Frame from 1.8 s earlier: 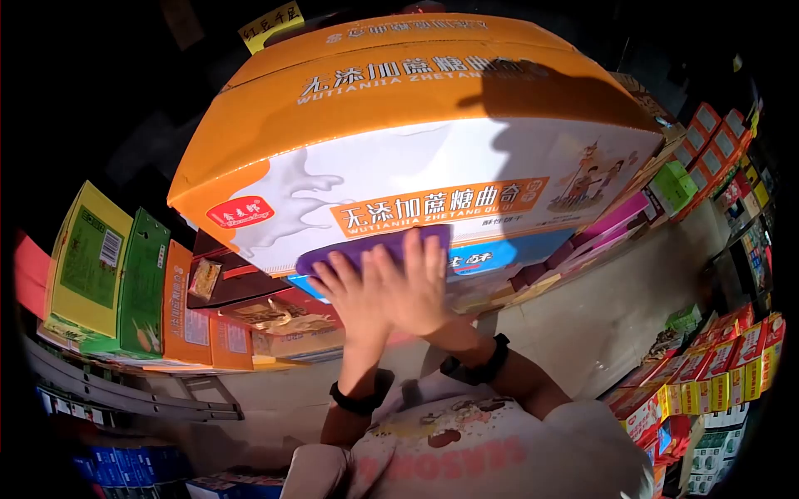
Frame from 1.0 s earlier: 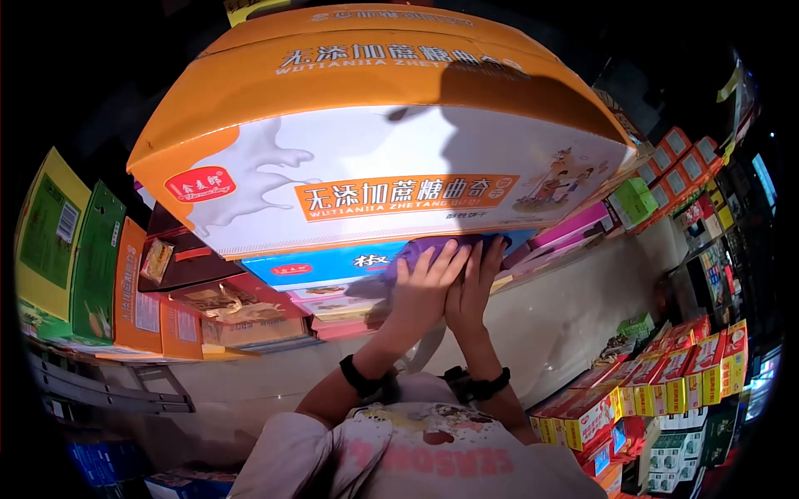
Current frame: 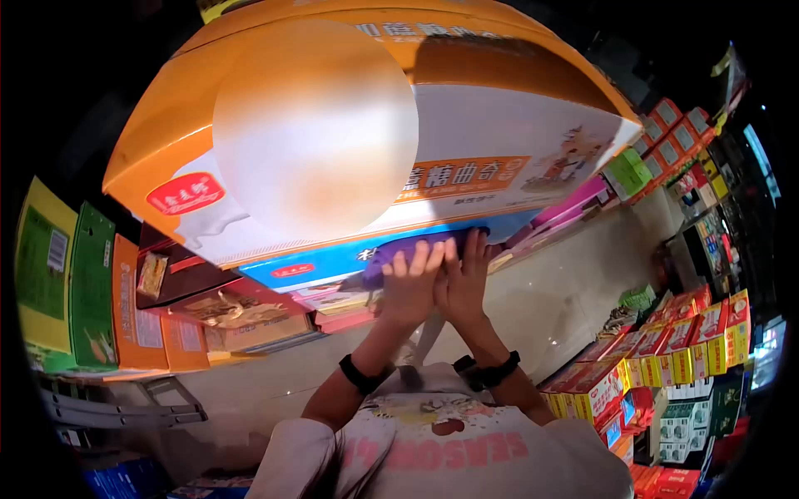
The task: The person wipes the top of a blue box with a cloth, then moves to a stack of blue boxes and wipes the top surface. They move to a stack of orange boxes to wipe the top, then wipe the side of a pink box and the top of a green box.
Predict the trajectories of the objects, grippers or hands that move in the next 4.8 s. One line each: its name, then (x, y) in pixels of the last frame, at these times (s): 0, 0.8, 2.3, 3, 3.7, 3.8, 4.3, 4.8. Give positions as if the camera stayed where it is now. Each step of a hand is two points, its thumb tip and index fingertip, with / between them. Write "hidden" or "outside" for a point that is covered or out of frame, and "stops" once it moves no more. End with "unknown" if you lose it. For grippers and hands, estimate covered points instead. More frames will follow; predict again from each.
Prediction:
purple cloth: (426, 253) (332, 273) (380, 276) (342, 287) (324, 305) (332, 309) (344, 304) (361, 299)
left hand: (430, 268)/(434, 240) (340, 292)/(321, 266) (392, 298)/(378, 274) (370, 307)/(340, 285) (334, 290)/(322, 293) (330, 295)/(327, 297) (321, 309)/(342, 291) (383, 292)/(360, 291)
right hand: (437, 266)/(450, 234) (340, 298)/(328, 270) (388, 294)/(386, 267) (368, 296)/(349, 282) (326, 316)/(303, 306) (338, 325)/(319, 316) (376, 331)/(366, 323) (383, 325)/(376, 320)

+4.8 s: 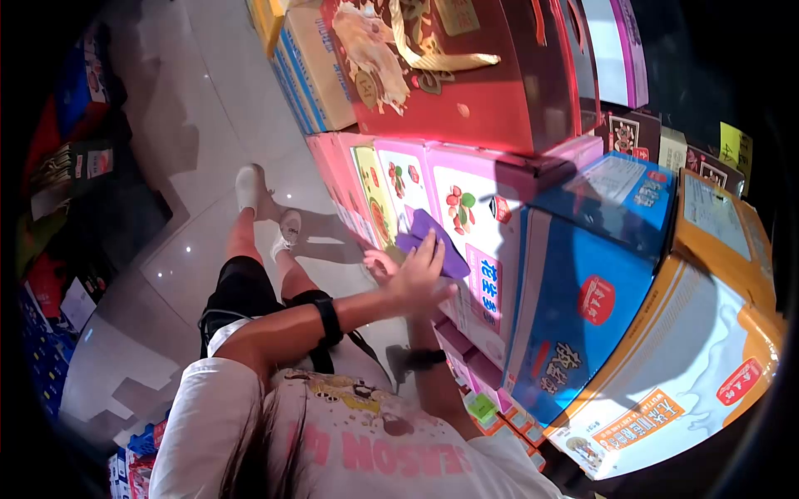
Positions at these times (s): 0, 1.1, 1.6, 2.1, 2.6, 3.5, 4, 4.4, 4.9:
purple cloth: (433, 246) (423, 256) (426, 248) (422, 223) (431, 236) (443, 284) (438, 268) (458, 232) (419, 170)
left hand: (455, 284)/(439, 239) (411, 234)/(415, 238) (410, 217)/(415, 217) (411, 190)/(413, 190) (422, 204)/(426, 206) (449, 271)/(448, 267) (438, 246)/(434, 244) (457, 196)/(454, 196) (415, 107)/(418, 128)
right hand: (380, 254)/(381, 241) (454, 264)/(424, 262) (429, 250)/(419, 253) (425, 232)/(420, 233) (443, 252)/(435, 250) (434, 289)/(443, 276) (447, 281)/(454, 269) (466, 249)/(469, 236) (434, 193)/(426, 181)

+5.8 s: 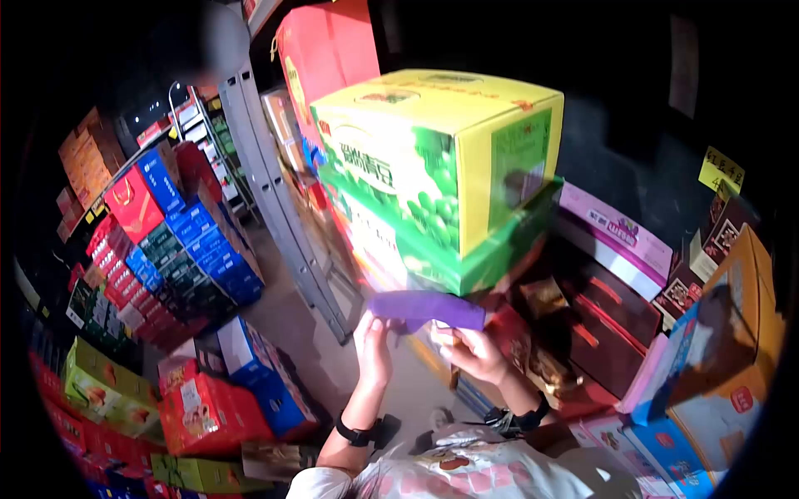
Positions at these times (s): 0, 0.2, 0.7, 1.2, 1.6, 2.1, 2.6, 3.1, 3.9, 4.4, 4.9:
purple cloth: (424, 311) (424, 284) (401, 275) (398, 264) (395, 248) (387, 209) (377, 236) (374, 251) (434, 281) (444, 288) (410, 277)
left hand: (377, 315)/(394, 299) (419, 281)/(406, 249) (401, 261)/(395, 241) (398, 274)/(394, 257) (391, 269)/(392, 241) (381, 227)/(385, 200) (375, 253)/(378, 229) (378, 267)/(374, 243) (417, 300)/(430, 276) (427, 305)/(440, 281) (397, 288)/(406, 266)
right hand: (440, 350)/(438, 318) (417, 344)/(422, 290) (401, 295)/(394, 274) (400, 273)/(393, 262) (384, 256)/(381, 240) (381, 234)/(380, 207) (368, 254)/(367, 229) (371, 273)/(373, 250) (424, 301)/(436, 282) (432, 307)/(448, 290) (400, 292)/(413, 274)

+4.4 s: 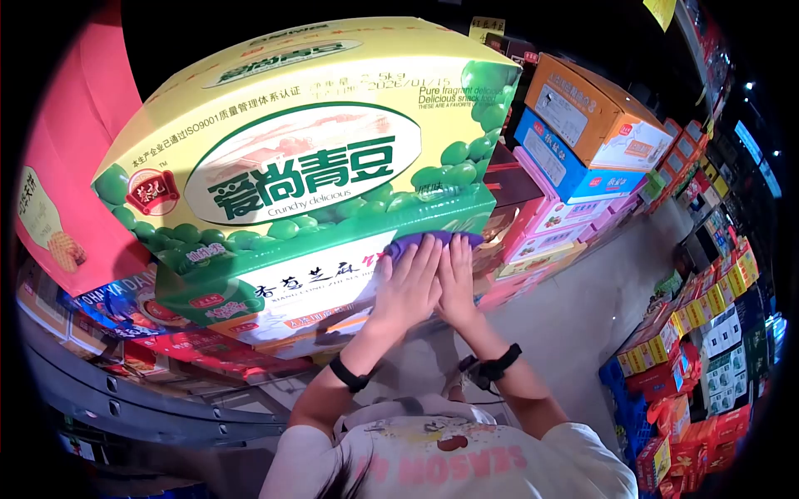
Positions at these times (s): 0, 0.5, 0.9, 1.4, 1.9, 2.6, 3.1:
purple cloth: (432, 247) (374, 283) (267, 310) (411, 264) (266, 314) (265, 315) (305, 298)
left hand: (435, 275)/(435, 241) (372, 307)/(362, 279) (272, 322)/(232, 310) (417, 288)/(415, 259) (269, 327)/(235, 310) (286, 323)/(246, 317) (336, 321)/(290, 298)
right hand: (428, 275)/(440, 242) (373, 308)/(379, 276) (275, 330)/(247, 313) (417, 281)/(422, 253) (270, 326)/(246, 306) (285, 322)/(262, 305) (325, 300)/(308, 274)

